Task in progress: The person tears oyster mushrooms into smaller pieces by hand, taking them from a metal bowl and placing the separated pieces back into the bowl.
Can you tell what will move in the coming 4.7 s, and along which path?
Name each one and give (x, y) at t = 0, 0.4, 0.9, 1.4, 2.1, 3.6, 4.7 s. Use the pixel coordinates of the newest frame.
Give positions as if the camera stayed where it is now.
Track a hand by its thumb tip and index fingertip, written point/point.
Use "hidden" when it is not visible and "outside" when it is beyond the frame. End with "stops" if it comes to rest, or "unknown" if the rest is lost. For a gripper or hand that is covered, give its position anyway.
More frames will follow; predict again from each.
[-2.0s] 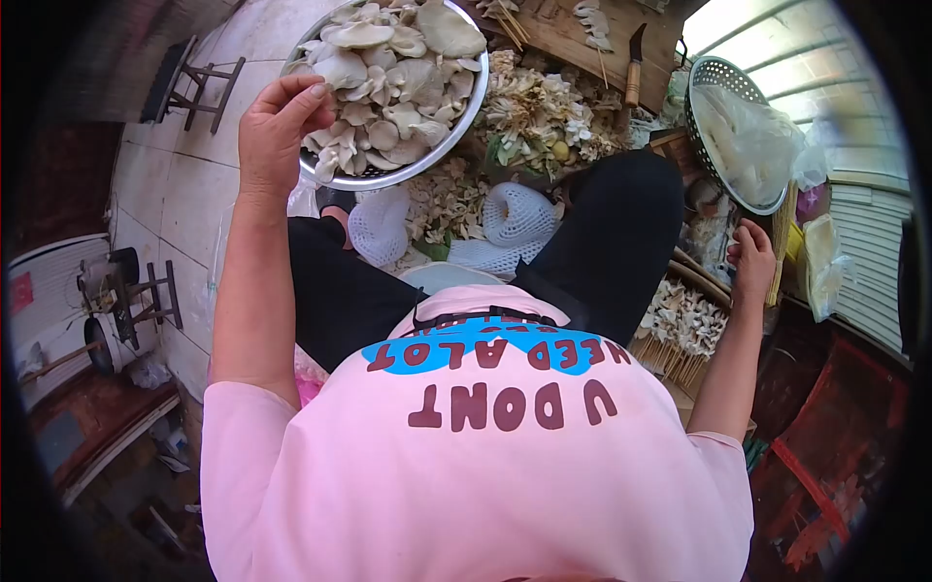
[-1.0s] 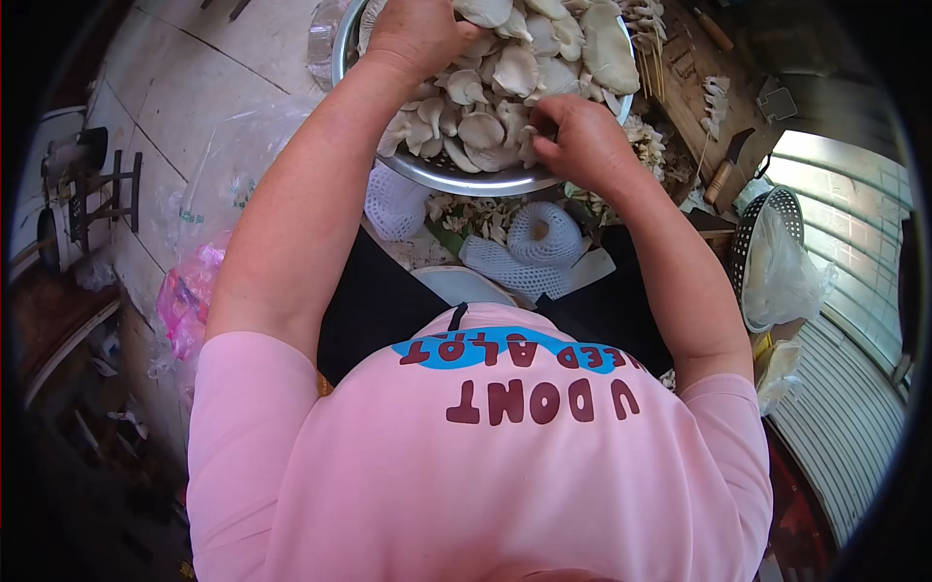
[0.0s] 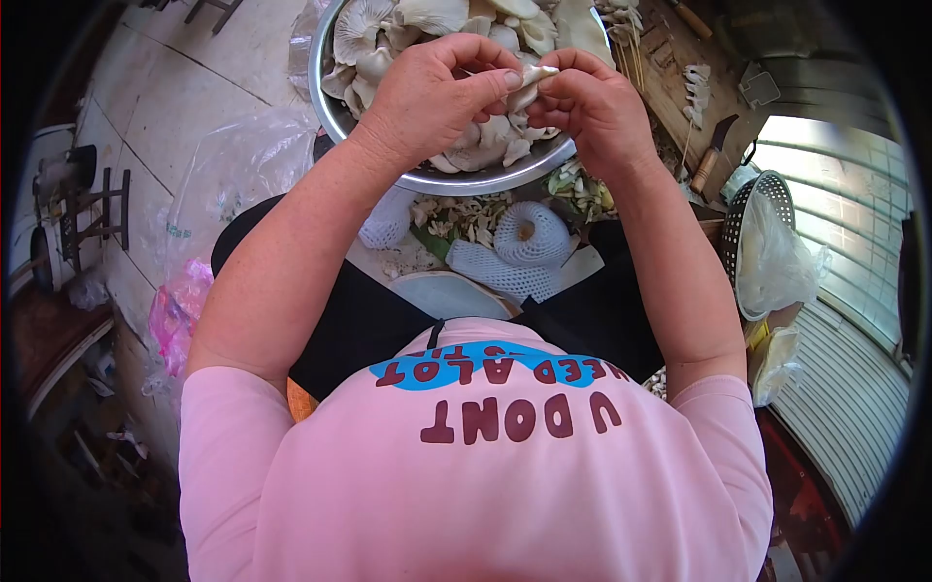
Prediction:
small white oyster mushroom: (530, 83) (522, 102) hidden hidden hidden hidden hidden
small cream oyster mushroom: hidden hidden hidden hidden hidden (521, 138) (485, 116)
left hand: (517, 84)/(514, 71) (503, 93)/(504, 74) (434, 141)/(468, 119) (456, 136)/(457, 105) (448, 135)/(450, 111) (432, 121)/(430, 110) (491, 119)/(484, 112)
right hand: (546, 78)/(538, 70) (548, 89)/(535, 82) (548, 125)/(537, 114) (490, 139)/(494, 110) (526, 120)/(540, 111) (529, 141)/(531, 136) (499, 112)/(502, 113)

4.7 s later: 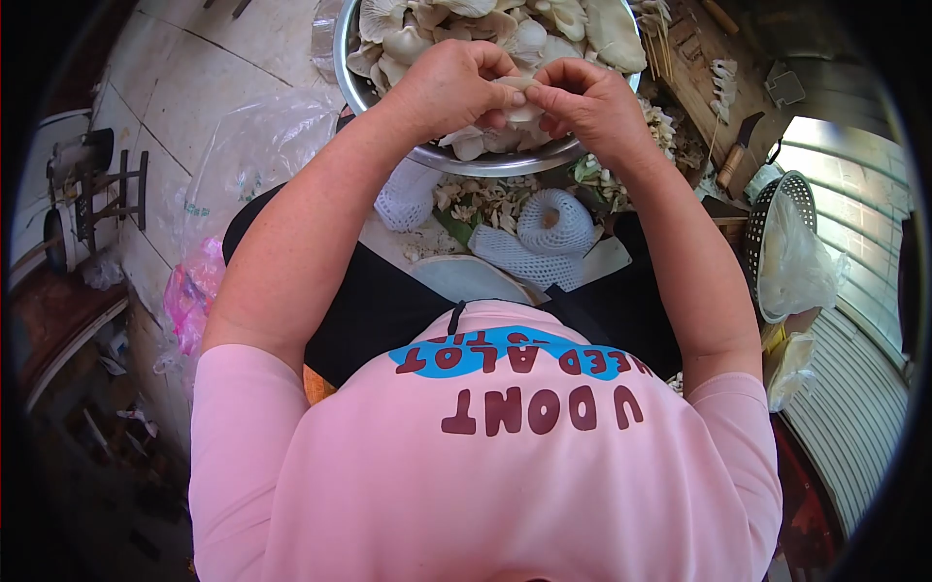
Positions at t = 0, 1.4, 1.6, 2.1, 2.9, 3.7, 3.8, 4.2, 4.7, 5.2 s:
large cream oyster mushroom: hidden (518, 116) (506, 93) (547, 93) (532, 86) (532, 115) (529, 112) (483, 51) (535, 109) (535, 111)
left hand: (522, 99)/(515, 92) (495, 128)/(480, 105) (473, 96)/(467, 77) (506, 83)/(520, 92) (543, 65)/(532, 52) (552, 119)/(538, 86) (552, 117)/(539, 87) (487, 39)/(490, 19) (543, 98)/(537, 69) (544, 93)/(544, 68)
right hand: (530, 92)/(533, 94) (560, 111)/(562, 101) (557, 101)/(554, 92) (563, 63)/(548, 77) (564, 70)/(561, 69) (552, 93)/(548, 85) (555, 86)/(551, 79) (576, 73)/(580, 67) (550, 88)/(546, 82) (555, 82)/(548, 86)

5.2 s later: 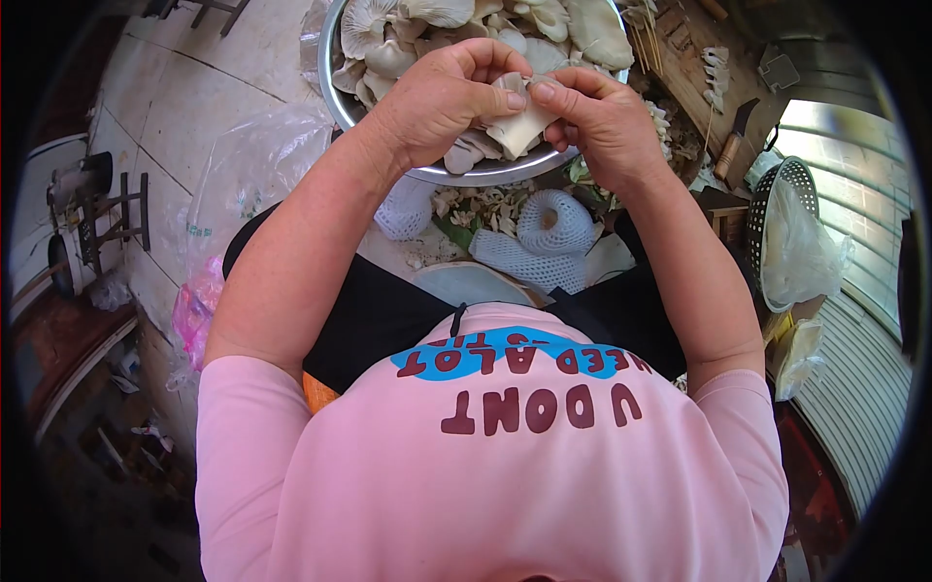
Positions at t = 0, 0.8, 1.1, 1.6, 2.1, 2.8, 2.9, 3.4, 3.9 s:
broad beige oyster mushroom: (543, 55) (543, 55) (543, 55) (571, 47) (532, 92) (537, 82) (490, 48) (526, 69) (514, 66)
left hand: (525, 102)/(525, 75) (473, 148)/(491, 125) (485, 114)/(508, 80) (536, 72)/(535, 77) (545, 89)/(534, 74) (536, 59)/(533, 48) (516, 47)/(511, 34) (550, 84)/(519, 56) (545, 104)/(538, 68)
right hand: (536, 89)/(531, 93) (527, 98)/(546, 65) (530, 85)/(552, 55) (604, 65)/(600, 50) (553, 86)/(550, 81) (585, 62)/(578, 63) (611, 49)/(601, 50) (571, 68)/(566, 69) (593, 63)/(583, 63)

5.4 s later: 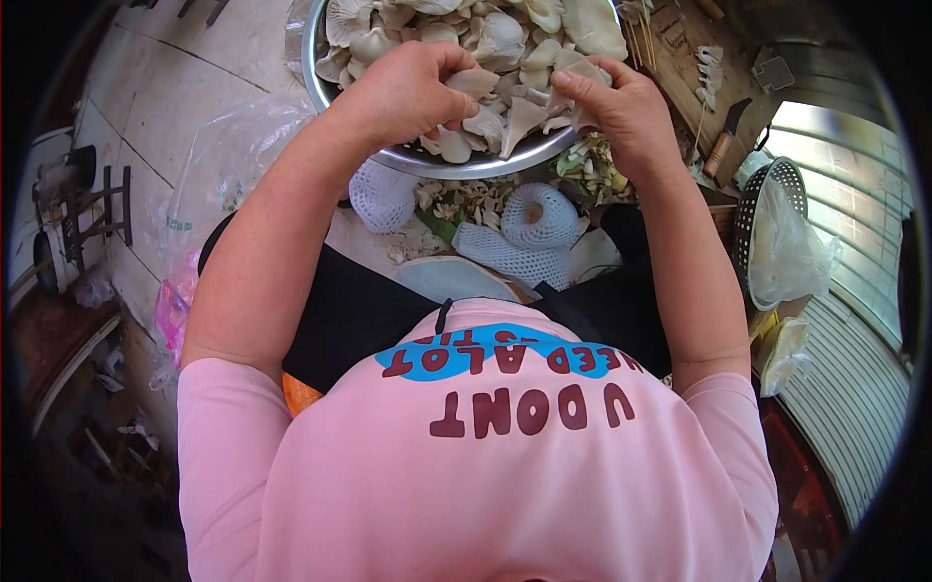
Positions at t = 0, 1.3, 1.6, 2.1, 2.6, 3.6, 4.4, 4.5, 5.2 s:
small round white oyster mushroom: (499, 39) (499, 39) (499, 39) (499, 39) (552, 48) hidden hidden hidden hidden
fan-shaped oyster mushroom: hidden hidden hidden hidden hidden (487, 49) (513, 44) (507, 45) hidden
left hand: (474, 110)/(479, 89) (513, 80)/(514, 43) (481, 67)/(483, 43) (496, 57)/(472, 23) (534, 54)/(534, 61) (456, 80)/(446, 79) (503, 41)/(497, 43) (481, 26)/(479, 32) (460, 79)/(456, 64)
right hand: (566, 68)/(568, 59) (560, 58)/(556, 46) (574, 47)/(566, 41) (557, 76)/(553, 66) (559, 41)/(548, 38) (523, 67)/(535, 46) (517, 40)/(517, 40) (535, 29)/(533, 31) (511, 51)/(518, 44)

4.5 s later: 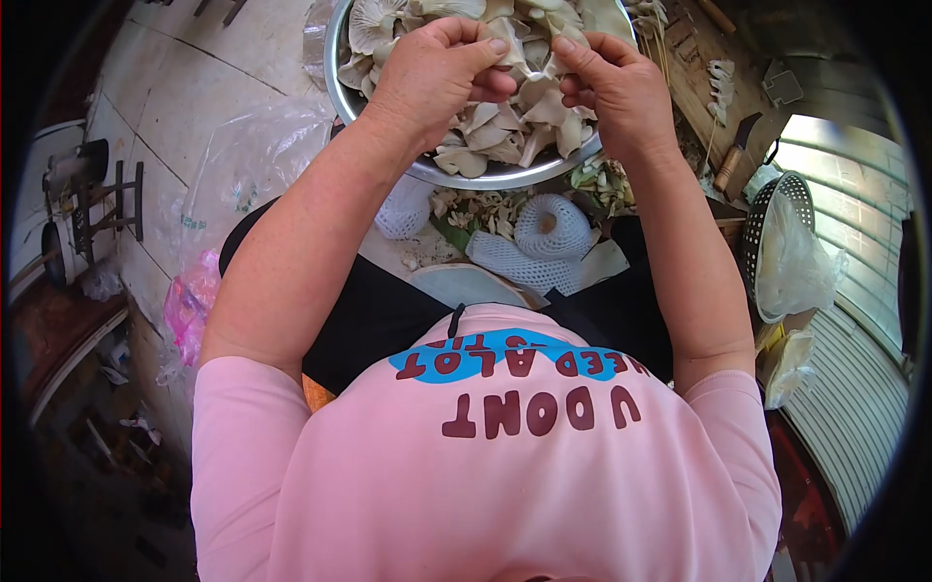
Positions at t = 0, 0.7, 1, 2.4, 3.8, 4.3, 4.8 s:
left hand: (506, 41)/(504, 47) (483, 92)/(478, 77) (541, 96)/(520, 56) (472, 82)/(477, 67) (543, 83)/(538, 70) (549, 77)/(543, 72) (532, 76)/(525, 57)
right hand: (558, 47)/(555, 47) (532, 65)/(539, 58) (539, 56)/(544, 55) (544, 68)/(552, 66) (558, 75)/(561, 71) stops

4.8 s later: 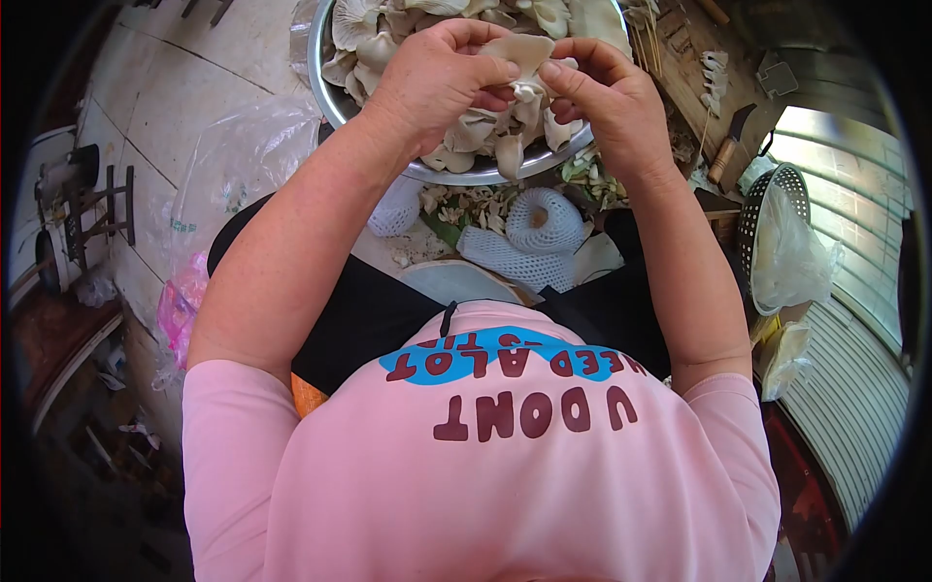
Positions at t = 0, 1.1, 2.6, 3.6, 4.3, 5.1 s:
tan-capped oyster mushroom: hidden hidden (520, 62) (540, 85) hidden hidden
left hand: (518, 67)/(512, 48) (489, 117)/(498, 93) (516, 67)/(511, 46) (548, 87)/(536, 75) (493, 54)/(479, 22) (546, 56)/(539, 58)
right hand: (551, 65)/(551, 61) (546, 71)/(543, 56) (532, 64)/(535, 57) (546, 66)/(541, 76) (582, 35)/(570, 39) (567, 60)/(554, 60)

